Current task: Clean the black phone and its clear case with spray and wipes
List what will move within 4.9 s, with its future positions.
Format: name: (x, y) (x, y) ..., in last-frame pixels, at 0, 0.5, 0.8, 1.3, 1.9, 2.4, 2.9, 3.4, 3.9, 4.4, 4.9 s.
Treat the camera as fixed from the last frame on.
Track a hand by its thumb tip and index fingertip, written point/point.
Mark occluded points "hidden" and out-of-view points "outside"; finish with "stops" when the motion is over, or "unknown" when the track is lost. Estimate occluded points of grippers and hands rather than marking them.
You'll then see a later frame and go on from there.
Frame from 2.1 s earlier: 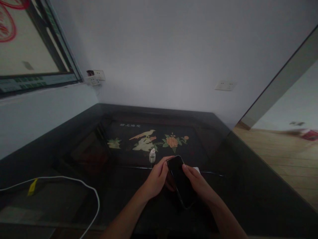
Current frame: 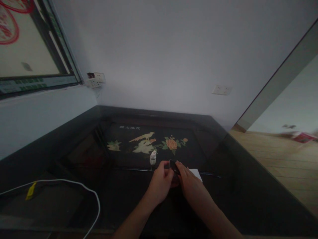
black smartphone: (176, 170) (196, 170) (193, 174) (192, 175) (193, 177) (192, 178) (188, 180) (184, 176) (182, 176) (180, 178) (180, 178)
clear patterned phone case: (169, 167) (176, 186) (165, 203) (171, 198) (168, 191) (164, 175) (162, 173) stops
left hand: (176, 168)/(173, 163) (166, 164)/(169, 164) (172, 170)/(169, 179) (174, 181)/(168, 168) (173, 210)/(175, 188) (169, 191)/(173, 179) (189, 202)/(182, 182) (180, 194)/(176, 174) (181, 194)/(175, 175) stops
right hand: (182, 177)/(174, 165) (206, 158)/(196, 159) (195, 155)/(189, 156) (193, 155)/(184, 157) (196, 158)/(184, 155) (194, 158)/(183, 155) (190, 159)/(180, 157) (187, 157)/(183, 157) (183, 158)/(181, 159) (182, 159)/(179, 160) (182, 161)/(180, 161)

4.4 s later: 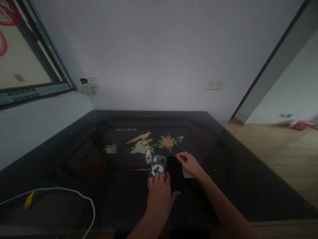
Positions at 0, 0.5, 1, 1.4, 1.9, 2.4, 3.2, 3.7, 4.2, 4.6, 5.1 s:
clear patterned phone case: (158, 171) (158, 171) (158, 171) (158, 171) (158, 172) (159, 174) (170, 168) (168, 164) (167, 169) stops
white folded wipe: (188, 173) (188, 173) (188, 173) (188, 171) (197, 163) (181, 148) (174, 151) (166, 169) (170, 154) (163, 175) (173, 152)
left hand: (177, 189)/(170, 174) (178, 190)/(170, 174) (177, 190)/(169, 174) (175, 187)/(169, 173) (155, 174)/(152, 173) (151, 171)/(150, 174) (166, 158)/(165, 159) (163, 160)/(164, 159) (163, 157)/(163, 161) (161, 155)/(162, 160) (163, 157)/(163, 161)
right hand: (177, 156)/(174, 157) (177, 158)/(175, 158) (177, 158)/(175, 158) (186, 163)/(185, 160) (198, 162)/(201, 165) (180, 149)/(180, 149) (175, 159)/(171, 153) (169, 173)/(169, 172) (175, 159)/(172, 156) (165, 183)/(165, 180) (179, 156)/(175, 153)

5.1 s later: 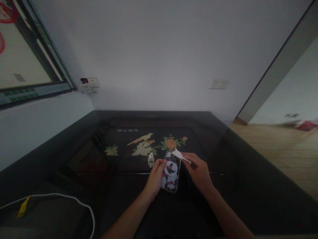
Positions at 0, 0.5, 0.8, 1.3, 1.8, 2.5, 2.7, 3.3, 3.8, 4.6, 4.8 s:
clear patterned phone case: (171, 171) (170, 169) (170, 169) (171, 175) (169, 172) (168, 169) (168, 169) (168, 170) (170, 176) (162, 175) (162, 176)
white folded wipe: (180, 157) (180, 173) (192, 150) (172, 163) (181, 168) (166, 186) (165, 202) (168, 180) (197, 157) (193, 156) (193, 155)
left hand: (168, 160)/(167, 164) (166, 159)/(166, 164) (172, 165)/(172, 165) (167, 161)/(174, 165) (164, 159)/(178, 164) (164, 158)/(178, 164) (163, 158)/(178, 164) (163, 159)/(176, 164) (173, 169)/(175, 174) (167, 176)/(156, 172) (168, 176)/(155, 171)
right hand: (184, 160)/(180, 156) (179, 172)/(179, 173) (192, 153)/(191, 151) (177, 171)/(171, 165) (186, 177)/(181, 171) (175, 195)/(164, 189) (175, 206)/(165, 201) (176, 190)/(168, 184) (199, 160)/(197, 159) (194, 156)/(192, 155) (193, 155)/(192, 156)

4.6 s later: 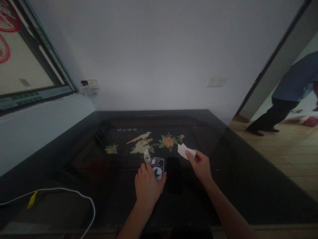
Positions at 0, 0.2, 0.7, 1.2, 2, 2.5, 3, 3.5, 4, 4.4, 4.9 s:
black smartphone: (174, 175) (174, 175) (174, 175) (177, 170) (178, 170) (177, 166) (172, 169) stops
white folded wipe: (186, 152) (186, 152) (186, 151) (188, 150) (189, 150) (188, 150) (176, 153) (167, 170) (176, 163) (169, 153) (167, 197)
left hand: (162, 171)/(151, 168) (162, 171)/(151, 167) (163, 170)/(152, 164) (182, 171)/(171, 165) (183, 173)/(171, 166) (182, 169)/(170, 163) (179, 167)/(171, 160) (165, 157)/(167, 157) (164, 156)/(166, 156) stops
right hand: (186, 152)/(185, 152) (186, 152)/(185, 152) (186, 151)/(185, 151) (189, 150)/(188, 149) (190, 150)/(188, 151) (189, 150)/(187, 150) (179, 158)/(177, 154) (173, 176)/(168, 173) (181, 168)/(176, 165) (174, 159)/(169, 155) (175, 203)/(166, 199)

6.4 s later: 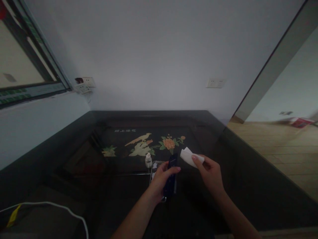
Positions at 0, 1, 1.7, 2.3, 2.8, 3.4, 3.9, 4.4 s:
black smartphone: (171, 177) (172, 175) (173, 171) (171, 170) (174, 172) (172, 170) (170, 174) (172, 174)
white folded wipe: (191, 157) (178, 152) (180, 178) (174, 173) (189, 154) (171, 190) (196, 181) (177, 199)
left hand: (179, 167)/(177, 164) (169, 160)/(180, 161) (167, 158)/(181, 160) (166, 158)/(179, 159) (169, 160)/(182, 162) (166, 158)/(179, 159) (171, 161)/(174, 165) (172, 161)/(173, 165)
right hand: (193, 157)/(190, 156) (182, 160)/(177, 155) (189, 185)/(183, 179) (181, 184)/(173, 178) (193, 162)/(188, 156) (181, 201)/(172, 195) (201, 189)/(197, 183) (186, 209)/(176, 204)

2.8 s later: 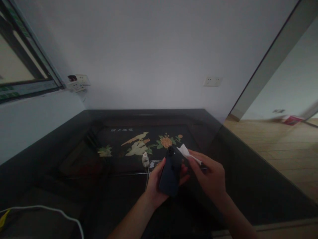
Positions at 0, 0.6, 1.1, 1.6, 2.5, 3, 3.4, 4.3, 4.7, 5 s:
white folded wipe: (186, 153) (167, 189) (192, 180) (174, 198) (169, 202) (181, 206) (174, 192) (187, 192) (172, 207) (190, 198)
left hand: (165, 159)/(178, 160) (163, 157)/(175, 158) (167, 160)/(170, 164) stops
right hand: (190, 160)/(185, 155) (177, 200)/(168, 195) (197, 187)/(194, 181) (182, 208)/(173, 203) (179, 210)/(169, 207) (195, 216)/(186, 215) (184, 202)/(176, 200) (198, 204)/(192, 203) (181, 214)/(172, 212) (197, 205)/(195, 207)

